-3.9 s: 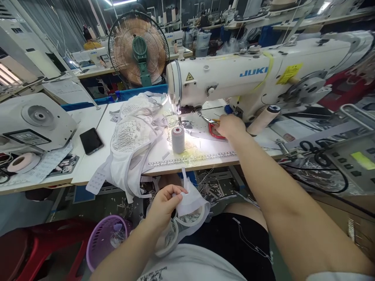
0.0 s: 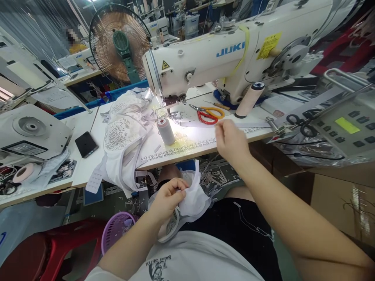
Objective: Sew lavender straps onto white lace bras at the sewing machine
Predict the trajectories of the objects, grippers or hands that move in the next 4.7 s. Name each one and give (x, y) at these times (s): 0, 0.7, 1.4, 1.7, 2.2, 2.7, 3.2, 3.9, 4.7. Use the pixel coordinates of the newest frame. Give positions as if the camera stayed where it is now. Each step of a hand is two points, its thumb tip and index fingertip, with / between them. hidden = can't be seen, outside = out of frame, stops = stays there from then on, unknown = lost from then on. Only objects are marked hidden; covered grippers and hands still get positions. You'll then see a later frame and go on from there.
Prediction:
hand needle with thread: hidden (192, 192) (192, 190) (193, 191) (192, 191) (190, 189) (190, 189) (218, 165) (193, 194)
left hand: (189, 193)/(185, 195) (193, 200)/(188, 199) (192, 194)/(187, 196) (192, 194)/(187, 196) (192, 195)/(188, 197) (193, 195)/(187, 197) (193, 193)/(187, 197) (190, 192)/(190, 196) (189, 190)/(187, 194)

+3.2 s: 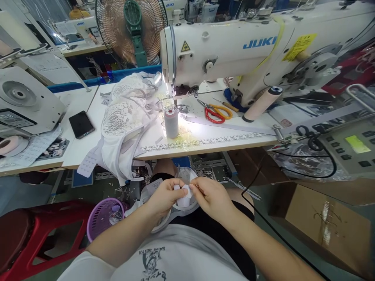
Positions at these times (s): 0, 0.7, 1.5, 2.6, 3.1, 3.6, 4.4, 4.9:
white lace bra: (179, 202) (180, 200) (180, 200) (181, 199) (182, 195) stops
hand needle with thread: (189, 185) (222, 165) (192, 190) (192, 190) (189, 191) (187, 192) (185, 189) (185, 189)
left hand: (192, 190)/(184, 192) (189, 188)/(188, 192) (189, 186)/(185, 189) (187, 187)/(187, 191) (183, 193)/(192, 191) (183, 194)/(189, 193) (182, 188)/(186, 187) (181, 189)/(187, 188)
right hand: (193, 185)/(191, 190) (223, 175)/(216, 165) (198, 194)/(191, 194) (198, 195)/(192, 196) (193, 194)/(189, 198) (191, 193)/(186, 194) (189, 192)/(184, 192) (190, 193)/(184, 192)

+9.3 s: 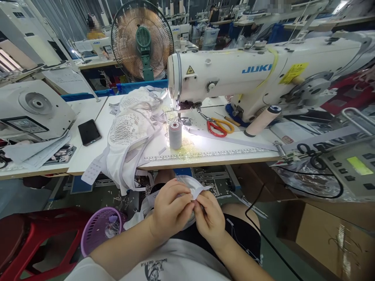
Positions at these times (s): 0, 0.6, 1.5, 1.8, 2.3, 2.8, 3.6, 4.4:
white lace bra: (185, 200) (180, 207) (180, 207) (179, 207) (179, 207) (180, 207) (183, 205) (185, 206)
left hand: (188, 203)/(194, 201) (187, 201)/(186, 199) (191, 203)/(187, 204) (191, 204)/(187, 203) (192, 205)/(189, 206) (194, 204)/(191, 206) stops
right hand: (196, 204)/(189, 199) (193, 205)/(185, 202) (195, 206)/(186, 200) (195, 206)/(187, 201) (195, 207)/(186, 202) (196, 207)/(189, 203) (198, 202)/(196, 207) (199, 203)/(198, 209)

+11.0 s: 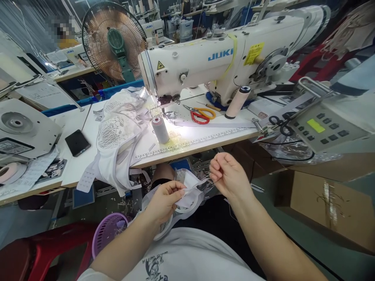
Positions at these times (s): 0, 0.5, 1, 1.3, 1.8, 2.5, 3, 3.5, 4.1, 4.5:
hand needle with thread: (210, 173) (229, 158) (185, 185) (196, 191) (185, 203) (194, 202) (233, 155) (263, 148) (181, 185) (186, 189)
left hand: (188, 191)/(184, 191) (184, 186)/(181, 189) (178, 182)/(175, 184) (177, 181)/(175, 183) (178, 182)/(177, 184) (177, 180)/(175, 183) (181, 185)/(177, 187) (185, 189)/(182, 192) (179, 190)/(175, 194) (185, 192)/(180, 195)
right hand: (217, 155)/(218, 161) (249, 147)/(246, 152) (187, 188)/(188, 193) (197, 193)/(199, 198) (188, 205)/(186, 215) (198, 204)/(197, 212) (248, 148)/(232, 146) (266, 147)/(252, 140) (186, 186)/(180, 184) (192, 190)/(188, 193)

